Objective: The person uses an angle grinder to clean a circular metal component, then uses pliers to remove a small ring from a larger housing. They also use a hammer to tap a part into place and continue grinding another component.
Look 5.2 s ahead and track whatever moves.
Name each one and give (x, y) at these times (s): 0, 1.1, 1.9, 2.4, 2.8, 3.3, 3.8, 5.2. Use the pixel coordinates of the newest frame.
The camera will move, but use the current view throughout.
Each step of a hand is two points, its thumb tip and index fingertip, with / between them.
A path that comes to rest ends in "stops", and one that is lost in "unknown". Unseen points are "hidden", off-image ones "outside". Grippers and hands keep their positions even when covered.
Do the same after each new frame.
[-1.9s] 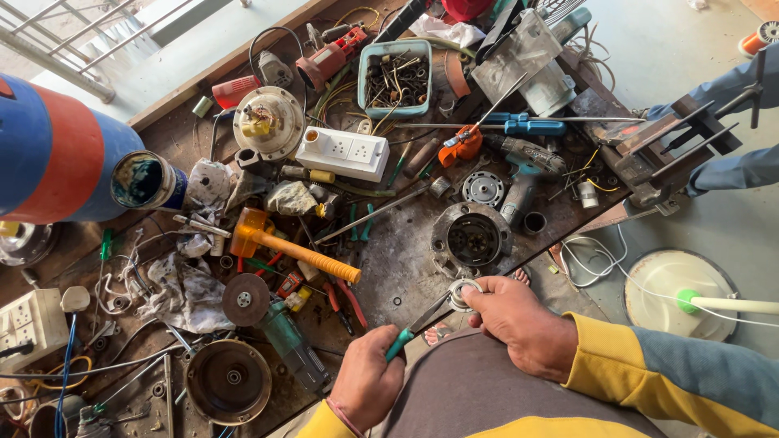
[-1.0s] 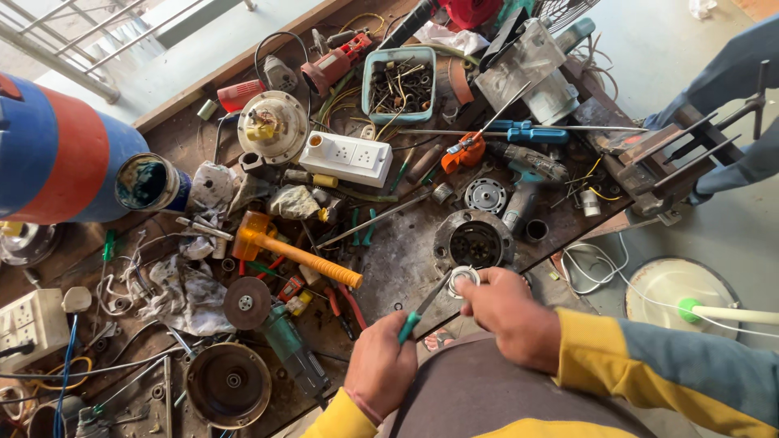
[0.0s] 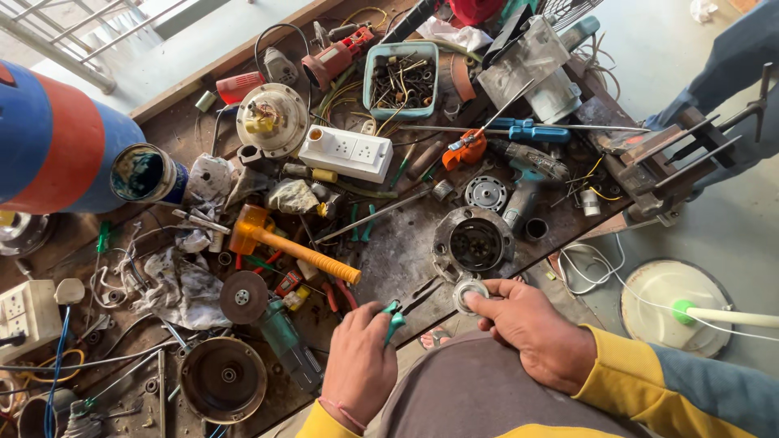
green-handled pliers: (402, 310) (416, 311) (428, 311) (408, 305) (385, 292) (375, 290) stops
small metal bearing ring: (470, 296) (473, 299) (472, 291) (482, 293) (477, 287) (520, 288) (520, 280) (470, 300)
dark round metal cup: (475, 243) (475, 243) (475, 243) (475, 243) (475, 243) (484, 232) (395, 236) (391, 234)
left hand: (388, 344)/(391, 321) (405, 336)/(406, 318) (417, 343)/(417, 336) (395, 333)/(395, 323) (390, 313)/(382, 306) (472, 270)/(469, 247) (397, 258)/(394, 252) (424, 294)/(428, 295)
right hand: (469, 297)/(469, 293) (467, 299)/(469, 291) (463, 295)/(466, 289) (490, 288)/(482, 292) (493, 279)/(490, 282) (535, 287)/(536, 297) (526, 275)/(519, 280) (474, 303)/(470, 314)

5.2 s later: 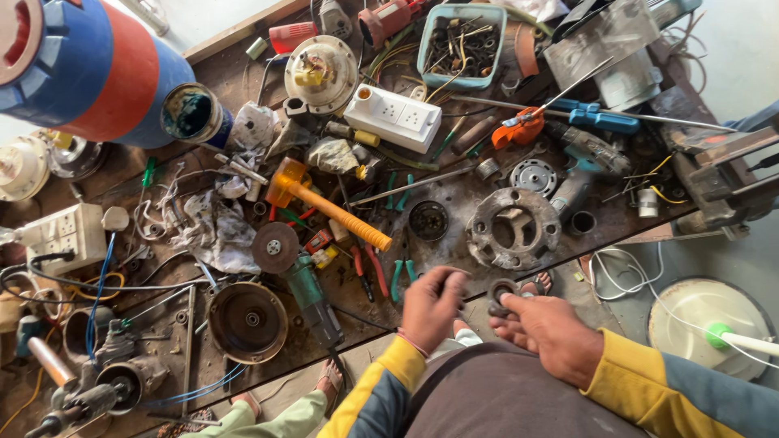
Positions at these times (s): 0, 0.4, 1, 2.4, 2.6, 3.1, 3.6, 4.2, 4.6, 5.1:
small metal bearing ring: (503, 293) (519, 294) (539, 294) (527, 290) (525, 281) (507, 272) (513, 249) (518, 259) stops
steel hammer with wooden handle: hidden hidden hidden (354, 98) (392, 112) (534, 243) (506, 221) (531, 228) (544, 224) (542, 235)
left hand: (457, 280)/(461, 282) (367, 282)/(361, 279) (383, 200)/(378, 179) (363, 122)/(352, 104) (410, 138)/(411, 136) (535, 263)/(512, 248) (521, 243)/(506, 227) (540, 250)/(526, 236) (546, 250)/(528, 235) (544, 255)/(523, 239)
right hand: (506, 298)/(500, 308) (519, 298)/(513, 308) (539, 299)/(534, 303) (527, 292)/(526, 298) (523, 284)/(525, 290) (507, 266)/(509, 274) (509, 260)/(510, 265) stops

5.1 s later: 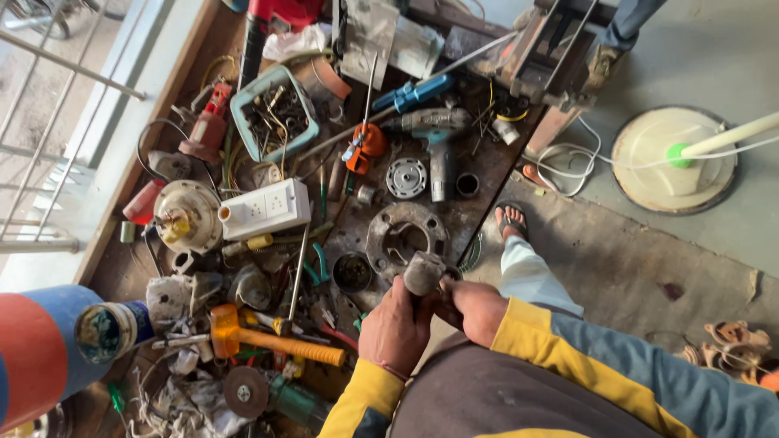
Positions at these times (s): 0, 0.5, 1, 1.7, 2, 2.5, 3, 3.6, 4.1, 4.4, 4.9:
small metal bearing ring: (449, 280) (454, 277) (450, 272) (444, 282) (445, 283) (455, 285) (463, 286) (467, 293) (480, 289) (463, 295) (432, 314)
steel hammer with wooden handle: (421, 276) (417, 272) (389, 290) (410, 276) (415, 277) (413, 283) (430, 290) (444, 283) (318, 306) (291, 316) (294, 314)
left hand: (431, 293)/(408, 289) (423, 295)/(404, 291) (394, 310)/(382, 303) (421, 301)/(401, 292) (422, 304)/(401, 301) (412, 312)/(397, 309) (424, 320)/(405, 317) (436, 311)/(414, 307) (313, 334)/(300, 337) (281, 334)/(269, 323) (343, 305)/(329, 297)
right hand: (445, 278)/(446, 288) (456, 281)/(454, 285) (446, 277)/(444, 283) (438, 279)/(436, 297) (441, 281)/(439, 300) (455, 293)/(452, 295) (458, 290)/(459, 299) (470, 289)/(464, 300) (475, 294)/(475, 306) (464, 303)/(464, 317) (436, 320)/(436, 334)

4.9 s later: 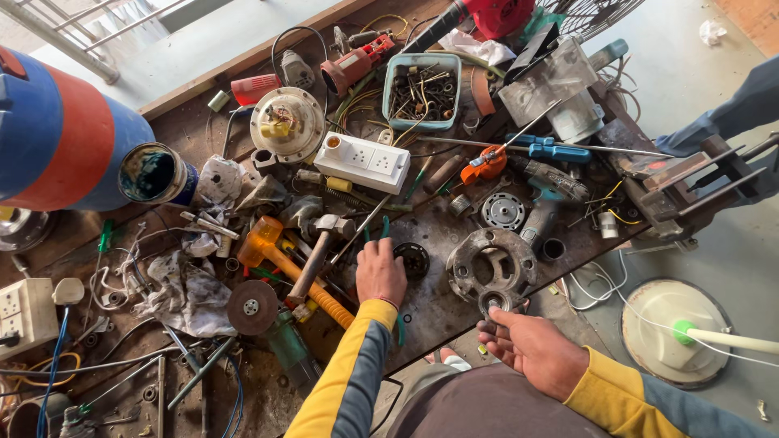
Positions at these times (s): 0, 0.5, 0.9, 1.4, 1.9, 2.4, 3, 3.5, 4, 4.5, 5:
small metal bearing ring: (493, 304) (512, 309) (534, 312) (524, 308) (427, 283) hidden hidden hidden hidden hidden hidden
dark round metal cup: (411, 260) (411, 260) (411, 260) (411, 260) (411, 260) (414, 258) (573, 222) (596, 212) (557, 216) stops
round slotted silver plate: (503, 212) (503, 212) (503, 212) (503, 212) (503, 212) (503, 212) (503, 212) (503, 212) (538, 179) (565, 150) (534, 252)
left hand: (400, 260)/(390, 246) (411, 268)/(421, 256) (430, 247)/(425, 241) (418, 245)/(415, 236) (424, 277)/(424, 271) (402, 251)/(393, 252) (570, 193)/(566, 192) (604, 182)/(598, 183) (545, 175)/(547, 155) (584, 178)/(555, 123) (536, 274)/(484, 229)
right hand: (495, 310)/(488, 324) (511, 316)/(504, 329) (533, 320)/(525, 332) (523, 317)/(517, 328) (437, 303)/(437, 313) (570, 337)/(562, 346) (587, 237)/(576, 231) (613, 227)/(601, 225) (600, 236)/(590, 240) (602, 234)/(589, 243) (557, 268)/(550, 273)

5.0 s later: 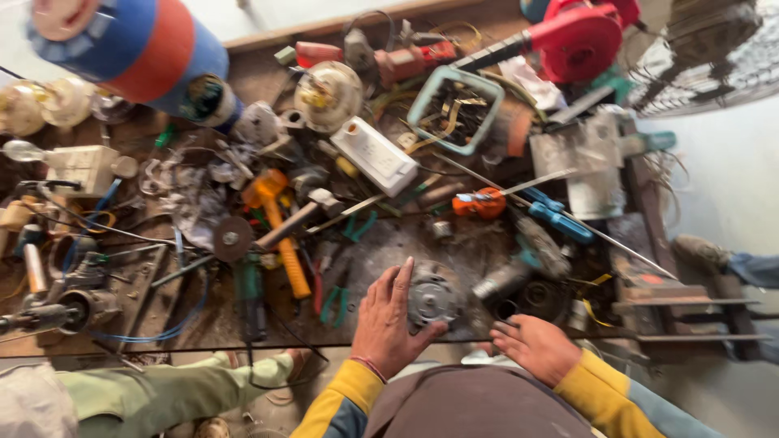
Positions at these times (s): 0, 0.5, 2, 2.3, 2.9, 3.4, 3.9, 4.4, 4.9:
round slotted silver plate: (428, 302) (376, 277) (376, 277) (376, 277) (376, 277) (407, 275) stops
green angle grinder: (247, 282) (231, 261) (217, 216) (260, 213) (272, 215) (330, 253) (357, 259) (361, 258) (364, 259)
left hand: (436, 321)/(404, 259) (242, 264)/(213, 263) (160, 216)/(222, 191) (215, 207)/(256, 213) (249, 219)/(273, 211) (319, 291)/(305, 250) (344, 296)/(334, 244) (348, 295)/(338, 245) (352, 296)/(341, 248)
right hand: (516, 322)/(507, 324) (502, 379)/(497, 375) (274, 283)/(266, 314) (256, 313)/(268, 332) (284, 316)/(289, 330) (427, 285)/(438, 298) (425, 285)/(433, 298) (423, 286)/(429, 299) (423, 283)/(423, 296)

